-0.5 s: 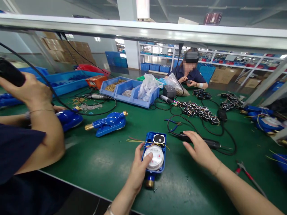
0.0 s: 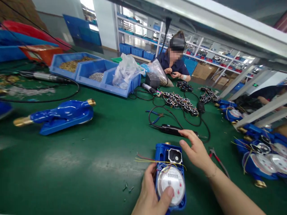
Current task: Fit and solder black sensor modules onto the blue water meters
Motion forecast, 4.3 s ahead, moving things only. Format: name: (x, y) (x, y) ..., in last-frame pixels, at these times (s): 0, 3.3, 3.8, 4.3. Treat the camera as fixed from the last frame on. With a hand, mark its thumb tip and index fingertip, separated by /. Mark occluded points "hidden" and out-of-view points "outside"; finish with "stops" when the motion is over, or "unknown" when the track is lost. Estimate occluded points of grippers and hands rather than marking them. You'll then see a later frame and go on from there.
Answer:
blue water meter with black sensor module: (170, 177) (169, 172) (170, 164) (174, 170)
black electric screwdriver: (176, 131) hidden (188, 124) (235, 119)
left hand: (163, 187)/(152, 166) (189, 183)/(187, 164) (191, 194)/(190, 169) (177, 162)/(177, 162)

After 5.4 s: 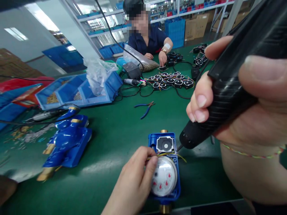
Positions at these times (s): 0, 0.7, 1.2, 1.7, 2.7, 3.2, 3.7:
blue water meter with black sensor module: (164, 167) (160, 167) (158, 166) (161, 166) (159, 166) stops
black electric screwdriver: hidden (227, 95) (220, 99) hidden (147, 153) (143, 156) (141, 158)
left hand: (156, 162)/(157, 161) (152, 159)/(165, 153) (164, 158)/(161, 156) (153, 179)/(156, 179) (156, 186)/(161, 176) stops

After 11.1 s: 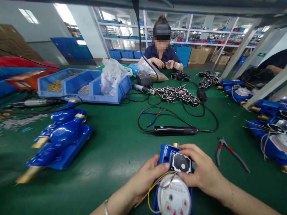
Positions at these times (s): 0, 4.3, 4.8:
blue water meter without sensor module: (63, 145) (63, 145) (60, 153)

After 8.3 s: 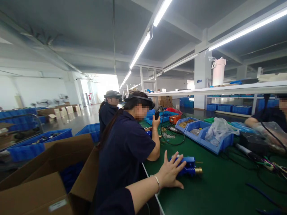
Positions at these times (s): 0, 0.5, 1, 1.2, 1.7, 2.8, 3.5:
blue water meter without sensor module: (186, 167) (186, 158) outside outside outside outside outside
left hand: (184, 184)/(186, 163) (186, 163)/(184, 154) (244, 207)/outside outside outside (242, 206)/(243, 199) outside

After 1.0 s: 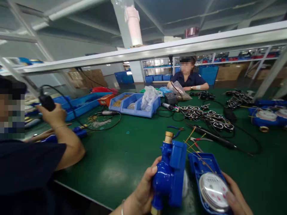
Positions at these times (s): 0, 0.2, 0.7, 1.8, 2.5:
red and grey handled wire cutters: (198, 142) (198, 142) (198, 142) (198, 142) (207, 132)
blue water meter without sensor module: (210, 182) (213, 179) (209, 178) (207, 176) (207, 176)
blue water meter without sensor module: (170, 173) (180, 170) (179, 172) (178, 168) (178, 168)
left hand: (158, 165)/(169, 160) (168, 160)/(190, 170) (170, 163)/(173, 171) (160, 159)/(162, 152) (195, 130)/(196, 121)
right hand: (227, 186)/(221, 171) (228, 183)/(222, 169) (224, 186)/(222, 169) (219, 156)/(219, 144) (207, 133)/(211, 126)

